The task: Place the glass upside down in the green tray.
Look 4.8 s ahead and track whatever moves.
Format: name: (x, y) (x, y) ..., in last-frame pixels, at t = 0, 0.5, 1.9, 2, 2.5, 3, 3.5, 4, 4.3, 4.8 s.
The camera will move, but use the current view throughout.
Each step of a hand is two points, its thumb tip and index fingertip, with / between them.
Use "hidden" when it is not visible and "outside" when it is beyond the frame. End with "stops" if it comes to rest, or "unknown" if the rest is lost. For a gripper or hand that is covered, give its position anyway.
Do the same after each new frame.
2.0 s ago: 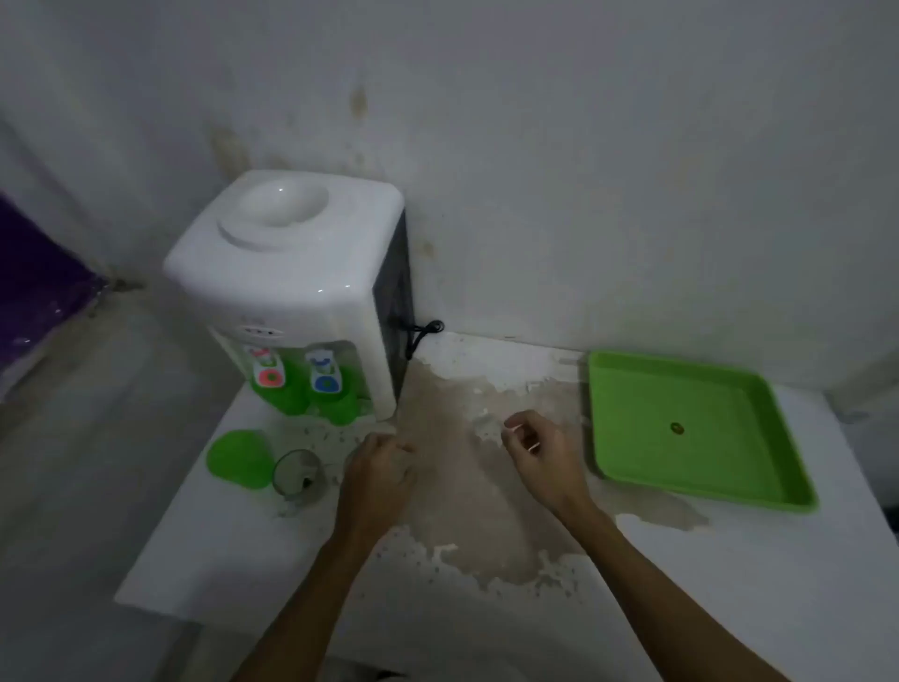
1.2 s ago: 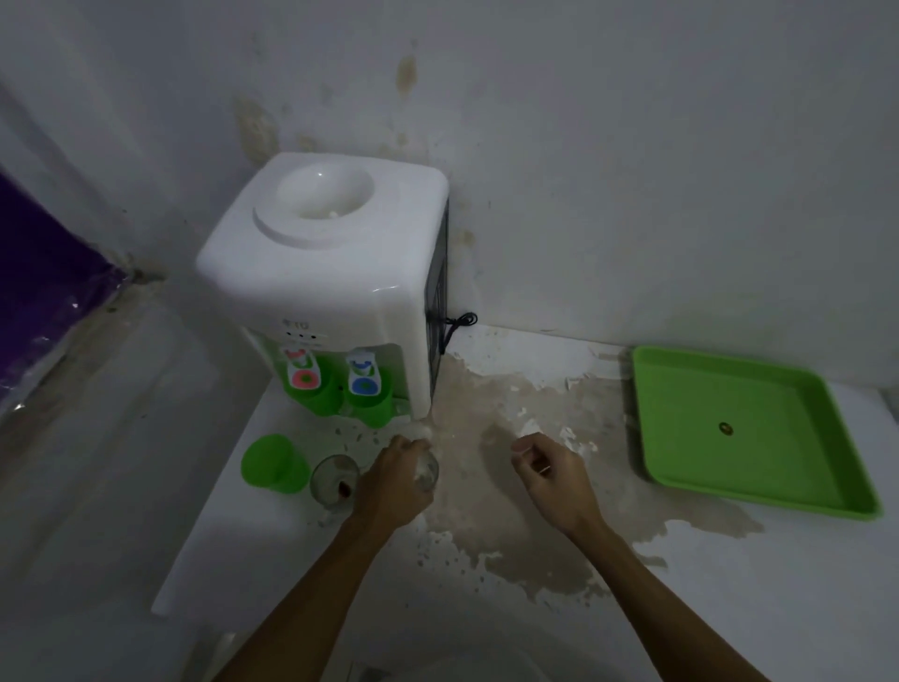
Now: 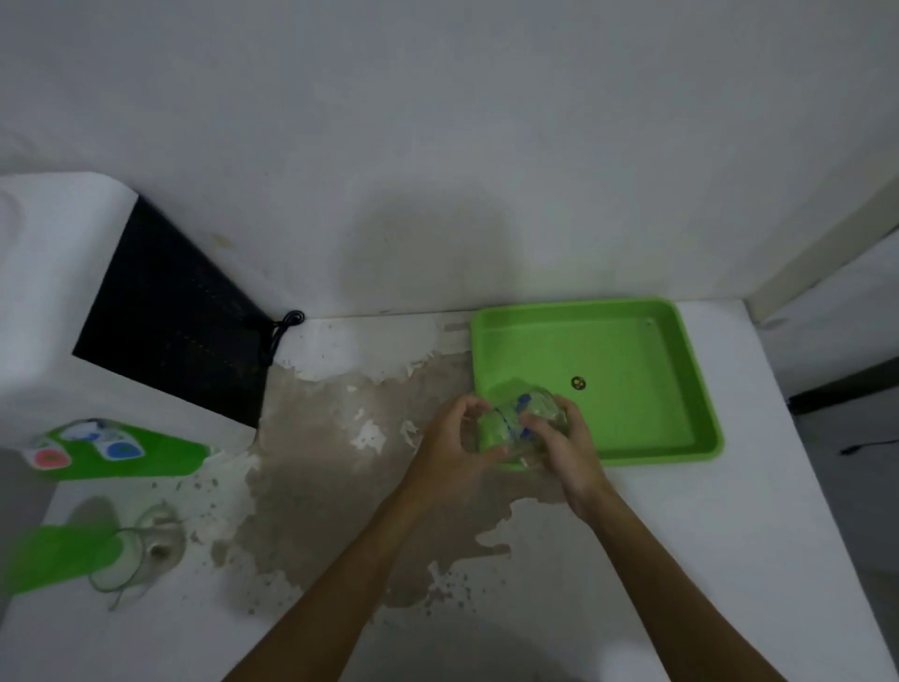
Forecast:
clear glass mug with brown sticker: (136, 555) (136, 555) (143, 544) (145, 541) (239, 507) (471, 435) (627, 421) (663, 406) (662, 412) (674, 415)
left hand: (511, 450)/(492, 413) (478, 435)/(474, 419) (144, 568)/(126, 535) (145, 564)/(123, 530) (244, 525)/(227, 484) (485, 473)/(466, 407) (572, 445)/(575, 407) (547, 434)/(546, 412) (546, 433)/(546, 411) (485, 451)/(494, 435)
right hand: (520, 419)/(538, 401) (505, 446)/(517, 393) (212, 517)/(213, 508) (217, 515)/(213, 508) (308, 503)/(305, 503) (493, 431)/(455, 441) (638, 419)/(665, 401) (645, 425)/(681, 388) (645, 432)/(684, 397) (566, 421)/(563, 416)

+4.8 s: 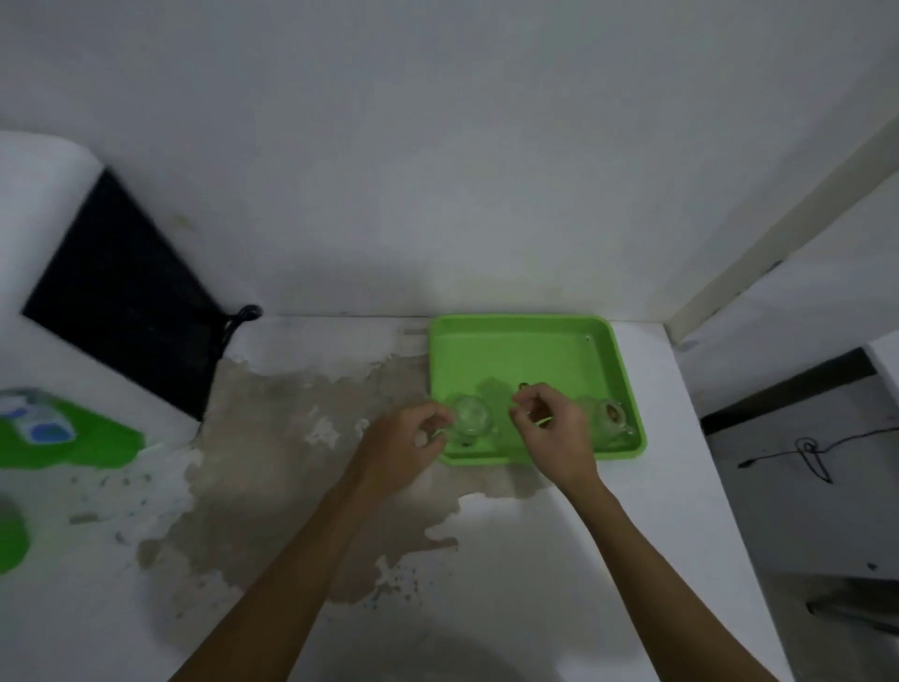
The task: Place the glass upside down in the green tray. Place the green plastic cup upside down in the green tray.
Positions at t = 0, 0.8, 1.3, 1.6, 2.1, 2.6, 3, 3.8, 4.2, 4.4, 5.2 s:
green plastic cup: (10, 541) outside (27, 507) (171, 473) (406, 430) (529, 390) (541, 377) (532, 382) (542, 375) stops
green plastic cup: (91, 440) (91, 440) (91, 440) (91, 440) (91, 440) (91, 440) (91, 440) (91, 440) (91, 440) (91, 440) (74, 452)
left hand: (442, 439)/(451, 424) outside outside (115, 507)/(93, 451) (393, 463)/(371, 403) (491, 419)/(477, 378) (481, 406)/(481, 386) (441, 433)/(438, 411) (287, 465)/(282, 450) (173, 485)/(164, 474) (85, 451)/(36, 425)
right hand: (516, 412)/(514, 407) (110, 514)/(99, 517) (132, 497)/(112, 502) (202, 481)/(191, 483) (415, 428)/(382, 442) (534, 384)/(566, 368) (535, 384)/(560, 354) (520, 387)/(535, 365) (369, 423)/(367, 422) (276, 442)/(272, 439) (206, 447)/(200, 446)

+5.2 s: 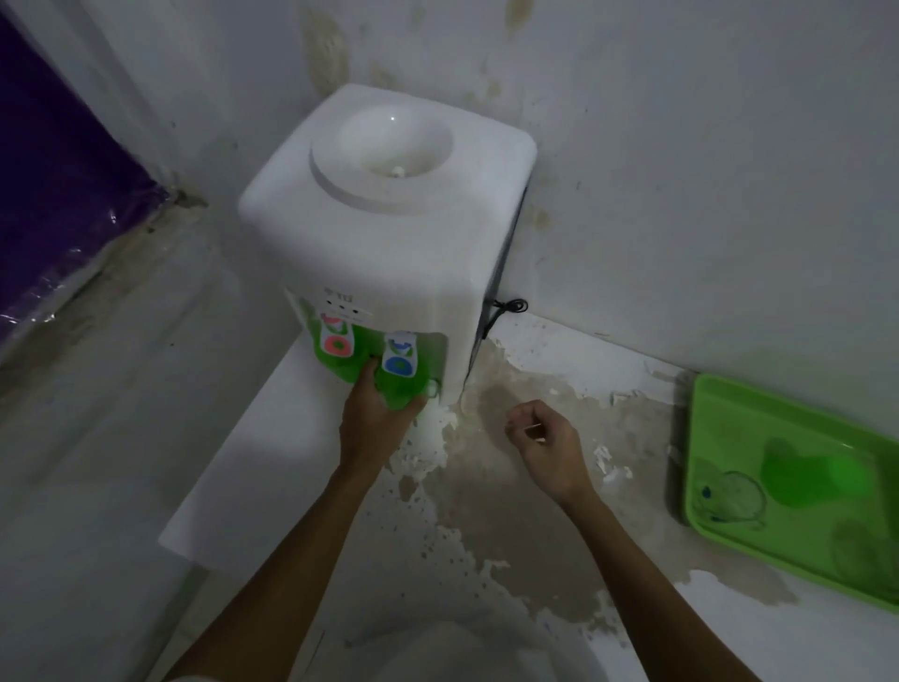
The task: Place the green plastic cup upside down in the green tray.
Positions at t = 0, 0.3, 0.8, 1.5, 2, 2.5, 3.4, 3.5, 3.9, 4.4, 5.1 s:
green plastic cup: (398, 387) (419, 427) (633, 444) (789, 428) (726, 405) (731, 405) stops
green plastic cup: (343, 360) (343, 360) (343, 360) (343, 360) (343, 360) (343, 360) (343, 360) (343, 360) (343, 354) (371, 418) (667, 474)
left hand: (428, 394)/(393, 357) (447, 442)/(412, 405) (668, 486)/(644, 424) (742, 450)/(727, 403) (688, 419)/(695, 400) (678, 422)/(682, 406) (359, 395)/(351, 384) (349, 384)/(325, 361) (366, 362)/(326, 320) (382, 423)/(348, 387) (712, 514)/(687, 452)
right hand: (514, 429)/(511, 426) (540, 449)/(538, 446) (692, 465)/(649, 466) (805, 428)/(844, 420) (734, 417)/(762, 389) (737, 419)/(768, 394) (462, 408)/(461, 410) (450, 406)/(451, 409) (439, 402)/(436, 403) (469, 437)/(468, 438) (709, 483)/(658, 479)

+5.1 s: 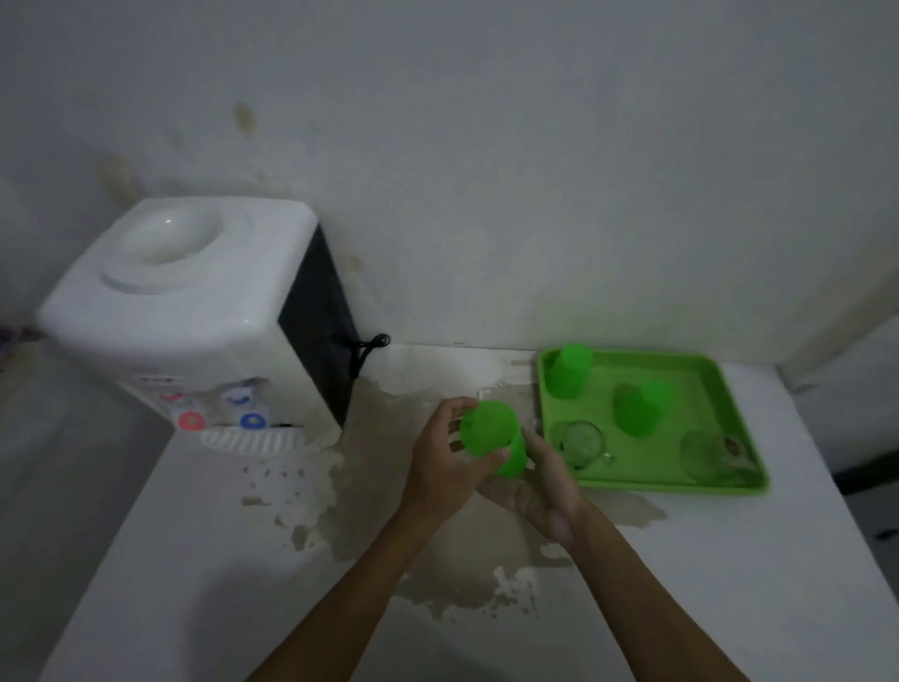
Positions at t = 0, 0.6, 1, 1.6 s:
green plastic cup: (494, 437) (662, 405) (725, 362) (694, 373)
left hand: (505, 452)/(477, 410) (638, 401)/(630, 382) (645, 375)/(646, 367) (643, 372)/(648, 365)
right hand: (520, 432)/(488, 443) (694, 384)/(700, 382) (730, 351)/(760, 331) (691, 385)/(706, 352)

